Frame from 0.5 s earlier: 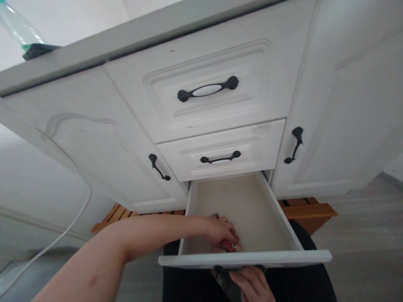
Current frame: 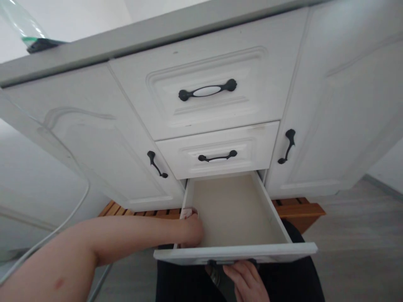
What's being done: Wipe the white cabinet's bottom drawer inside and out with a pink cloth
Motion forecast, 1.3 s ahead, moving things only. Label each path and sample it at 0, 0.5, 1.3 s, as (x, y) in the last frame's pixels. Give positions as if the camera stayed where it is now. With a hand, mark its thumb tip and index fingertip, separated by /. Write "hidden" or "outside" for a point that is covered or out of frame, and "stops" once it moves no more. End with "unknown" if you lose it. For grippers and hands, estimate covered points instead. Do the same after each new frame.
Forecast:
pink cloth: (187, 216) (191, 223) (182, 239)
left hand: (189, 242)/(190, 247) (191, 233)/(192, 230) (186, 240)/(191, 243)

